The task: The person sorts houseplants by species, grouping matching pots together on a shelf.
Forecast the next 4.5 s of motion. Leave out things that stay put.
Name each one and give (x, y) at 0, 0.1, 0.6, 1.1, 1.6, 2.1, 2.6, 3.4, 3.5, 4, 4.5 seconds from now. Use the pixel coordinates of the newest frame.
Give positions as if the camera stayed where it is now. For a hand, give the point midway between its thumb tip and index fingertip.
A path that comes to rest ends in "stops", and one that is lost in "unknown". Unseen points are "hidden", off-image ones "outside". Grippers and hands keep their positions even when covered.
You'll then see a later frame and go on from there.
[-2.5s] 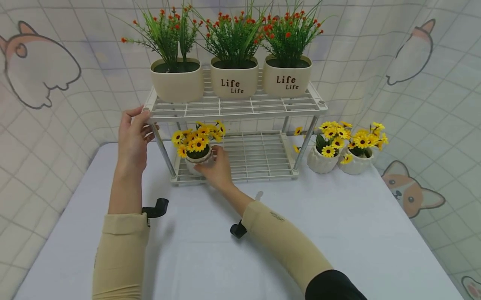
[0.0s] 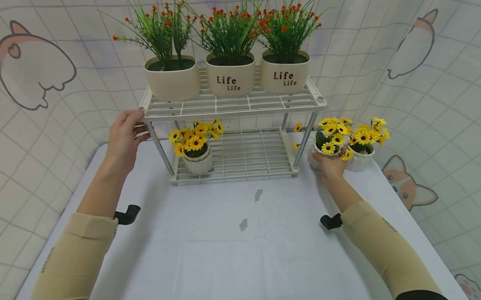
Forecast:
small white pot of yellow sunflowers: (326, 147) (326, 147) (326, 147) (327, 148) (334, 155) (329, 163) (307, 171) (266, 159) (263, 156) (249, 149) (240, 145)
right hand: (326, 150) (326, 149) (325, 150) (325, 153) (331, 160) (329, 169) (308, 176) (270, 163) (267, 162) (251, 153) (243, 150)

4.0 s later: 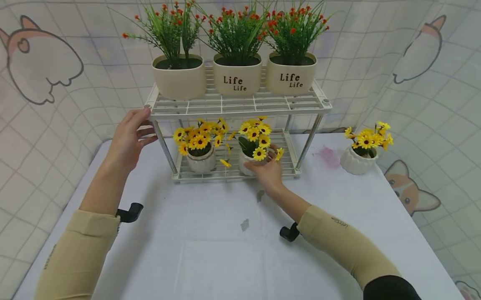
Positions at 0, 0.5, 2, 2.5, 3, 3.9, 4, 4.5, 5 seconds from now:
small white pot of yellow sunflowers: (253, 149) (244, 145) (239, 149) stops
right hand: (255, 153) (246, 150) (246, 159) (277, 168) (318, 163) (357, 158) (358, 157) (359, 154) (358, 152)

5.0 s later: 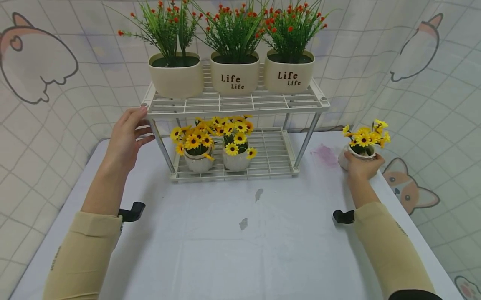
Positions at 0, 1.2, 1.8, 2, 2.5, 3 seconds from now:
small white pot of yellow sunflowers: (361, 148) (351, 154) (338, 164) (330, 168) (310, 172) (282, 163)
right hand: (355, 151) (349, 155) (337, 166) (331, 170) (310, 175) (283, 164)

